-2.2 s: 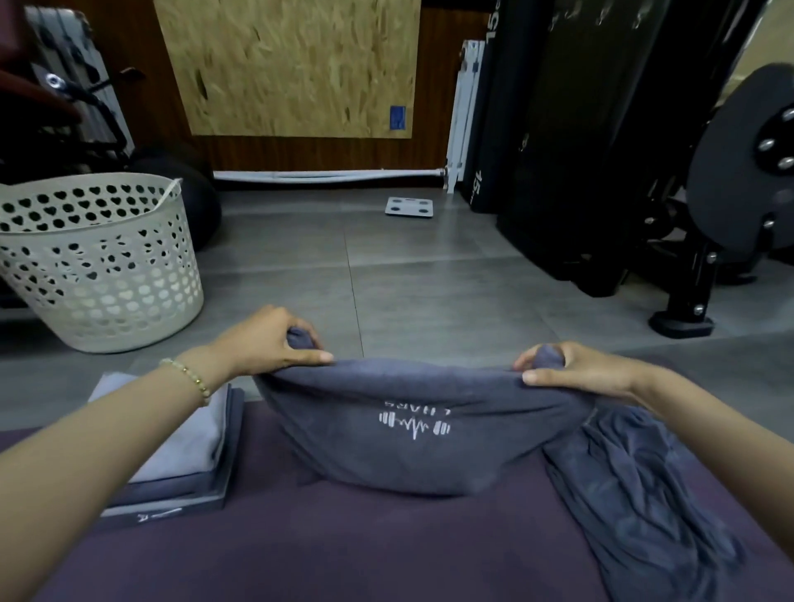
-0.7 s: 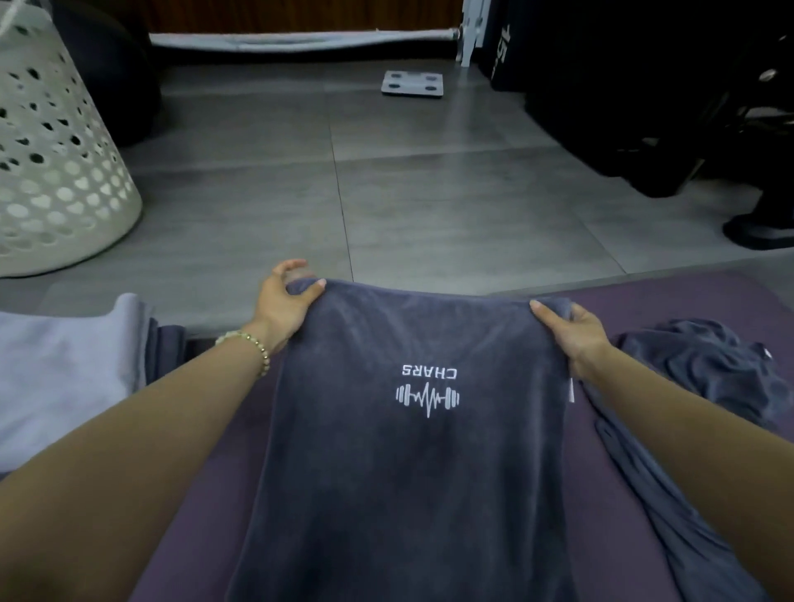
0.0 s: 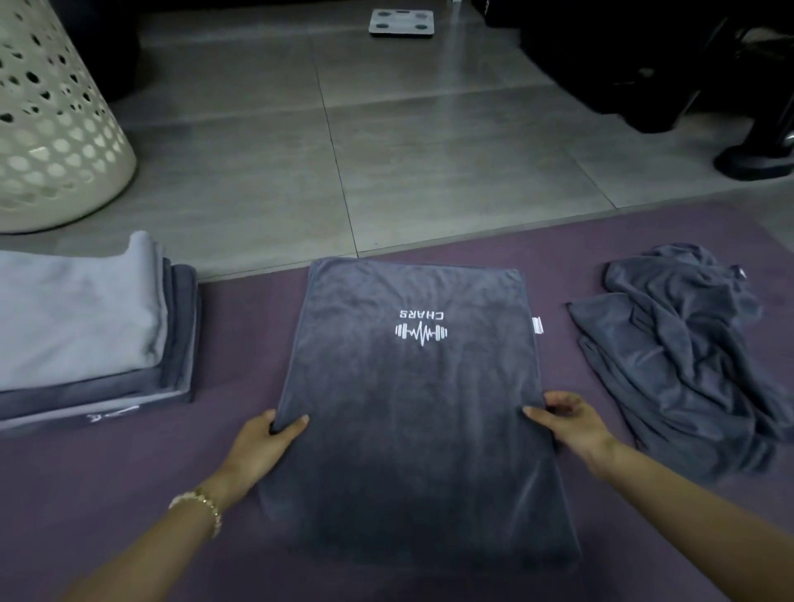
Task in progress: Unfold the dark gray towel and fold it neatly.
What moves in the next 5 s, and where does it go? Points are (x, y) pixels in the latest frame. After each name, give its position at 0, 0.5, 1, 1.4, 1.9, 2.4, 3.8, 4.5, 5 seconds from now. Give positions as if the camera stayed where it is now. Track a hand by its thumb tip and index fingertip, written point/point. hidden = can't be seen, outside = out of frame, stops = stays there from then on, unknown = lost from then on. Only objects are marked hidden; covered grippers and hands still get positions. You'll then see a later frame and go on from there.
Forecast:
dark gray towel with white logo: (419, 410) (417, 421) (413, 426) (417, 388) (418, 352) (417, 351) (418, 426) (414, 403) (413, 402)
left hand: (309, 417)/(304, 420) (284, 480)/(288, 479) (264, 509)/(243, 544) (262, 420)/(270, 428) (305, 386)/(277, 387) (310, 372)/(297, 384) (277, 371)/(288, 375) (299, 337)/(297, 348) (282, 418)/(284, 437)
right hand: (524, 413)/(538, 407) (535, 485)/(548, 509) (552, 534)/(559, 546) (558, 439)/(552, 444) (530, 404)/(548, 412) (525, 376)/(534, 384) (556, 363)/(561, 371) (516, 331)/(525, 337) (532, 420)/(548, 438)

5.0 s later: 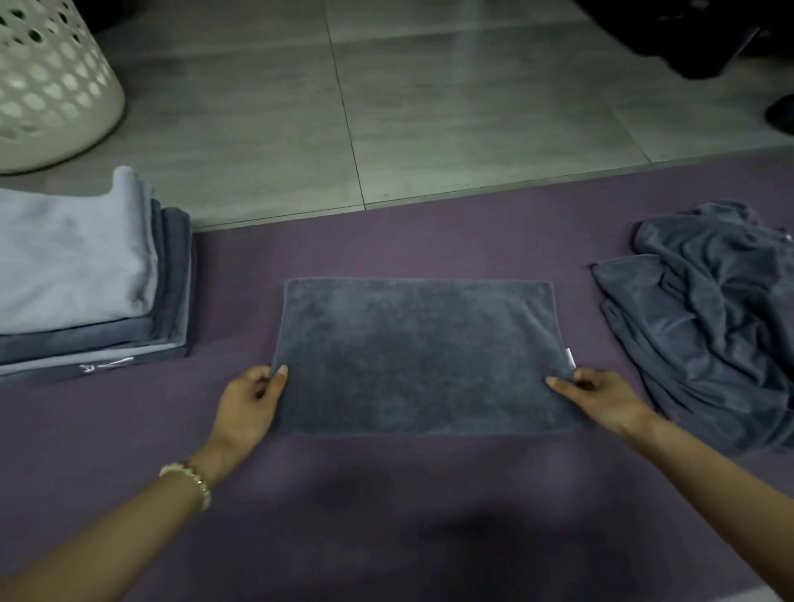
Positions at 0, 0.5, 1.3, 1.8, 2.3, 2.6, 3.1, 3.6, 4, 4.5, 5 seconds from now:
dark gray towel with white logo: (422, 356) (423, 364) (425, 366) (418, 363) (482, 358) (492, 355) (507, 353) (513, 353) (519, 356) (547, 276) (280, 287)
left hand: (283, 368)/(285, 388) (274, 368)/(275, 390) (289, 377)/(265, 381) (309, 356)/(307, 352) (423, 338)/(422, 315) (445, 362)/(440, 313) (484, 330)/(477, 286) (503, 300)/(471, 284) (495, 325)/(480, 312) (516, 233)/(507, 248) (208, 256)/(213, 247)
right hand: (547, 379)/(564, 398) (566, 365)/(577, 384) (551, 384)/(567, 365) (498, 387)/(504, 344) (528, 324)/(494, 351) (510, 333)/(513, 345) (553, 341)/(567, 375) (558, 342)/(573, 377) (567, 346)/(565, 380) (544, 338)/(489, 378) (386, 251)/(369, 251)

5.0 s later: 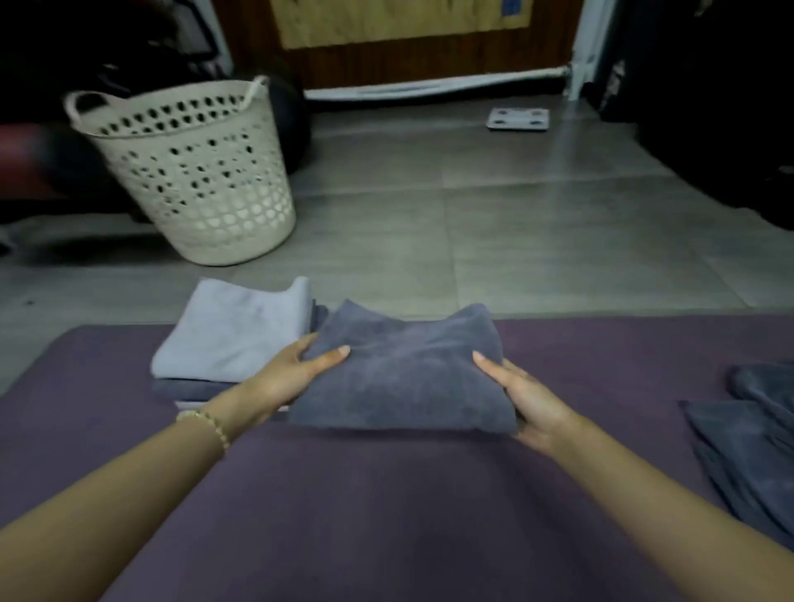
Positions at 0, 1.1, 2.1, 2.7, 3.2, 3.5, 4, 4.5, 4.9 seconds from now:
dark gray towel with white logo: (404, 372) (271, 329) (213, 317) stops
dark gray towel with white logo: (751, 447) (751, 447) (751, 447) outside (771, 470) (639, 468) (563, 451) (569, 463) (516, 448)
left hand: (350, 344)/(350, 336) (160, 373)/(176, 362) (431, 386)/(424, 378) (642, 467)/(626, 459) (609, 411)/(629, 456) (493, 411)/(485, 427) (389, 418)/(378, 406) (451, 431)/(434, 435) (420, 331)/(400, 356)
right hand: (472, 354)/(457, 351) (261, 322)/(269, 312) (549, 402)/(558, 369) (766, 537)/(792, 527) (624, 453)/(615, 489) (629, 437)/(634, 439) (502, 425)/(510, 422) (529, 461)/(549, 479) (533, 382)/(555, 407)

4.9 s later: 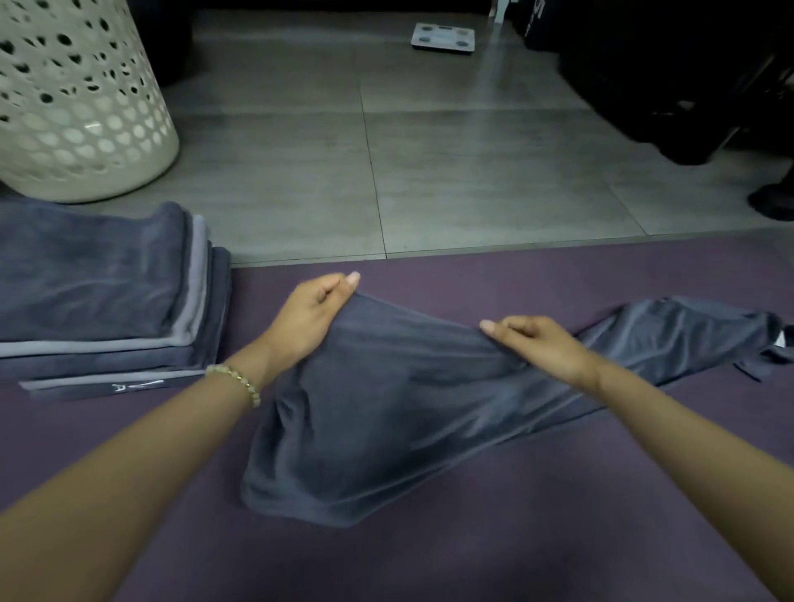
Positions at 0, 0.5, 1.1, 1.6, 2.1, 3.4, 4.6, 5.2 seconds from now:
dark gray towel with white logo: (465, 397) (451, 294) (403, 352) (386, 426) (387, 419) (494, 360) (615, 375) (704, 380)
left hand: (356, 275)/(332, 305) (275, 106)/(298, 144) (301, 345)/(280, 375) (319, 425)/(314, 451) (402, 394)/(399, 384) (546, 327)/(540, 349) (692, 344)/(668, 335) (685, 336)/(666, 340)
right hand: (481, 326)/(502, 351) (619, 99)/(573, 122) (484, 354)/(514, 378) (461, 431)/(472, 447) (485, 359)/(496, 370) (565, 304)/(550, 327) (741, 387)/(743, 400) (764, 351)/(777, 364)

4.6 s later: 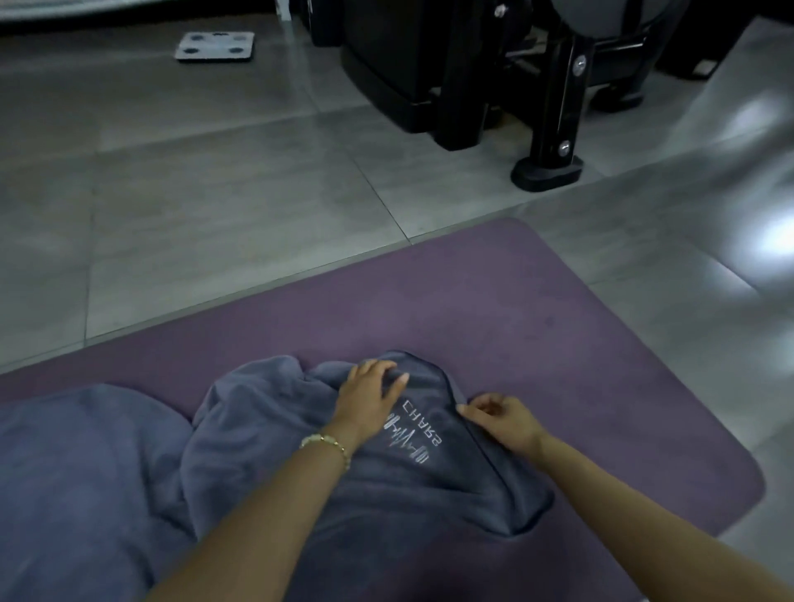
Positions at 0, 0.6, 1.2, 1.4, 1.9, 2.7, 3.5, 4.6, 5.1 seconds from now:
dark gray towel with white logo: (254, 472) (352, 455) (449, 409) (452, 415) (460, 391) (386, 388) (354, 417) (137, 500) (100, 537)
left hand: (403, 375)/(394, 365) (414, 359)/(403, 366) (499, 245)/(496, 256) (472, 294)/(453, 295) (480, 247)/(476, 259) (493, 390)/(489, 364) (493, 408)/(495, 377) outside outside
right hand: (456, 408)/(467, 417) (481, 358)/(487, 372) (535, 349)/(539, 364) (535, 365)/(539, 379) (541, 361)/(550, 377) (569, 424)/(567, 425) (642, 431)/(630, 448) outside outside

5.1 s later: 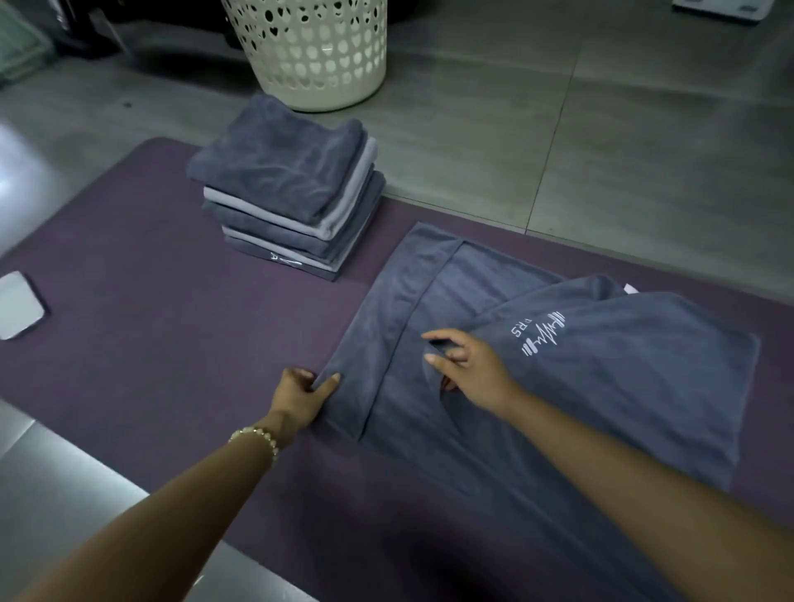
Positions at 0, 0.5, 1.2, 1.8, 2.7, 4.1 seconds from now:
dark gray towel with white logo: (546, 391) (558, 413) (609, 421) (604, 429) (629, 435) (587, 430)
left hand: (342, 378)/(319, 389) (384, 325)/(385, 336) (524, 303)/(554, 329) (503, 329)/(494, 359) (536, 314)/(548, 331) (525, 337)/(531, 350)
right hand: (428, 355)/(423, 341) (444, 357)/(447, 358) (523, 301)/(524, 303) (558, 365)/(555, 361) (561, 336)/(564, 334) (570, 346)/(559, 357)

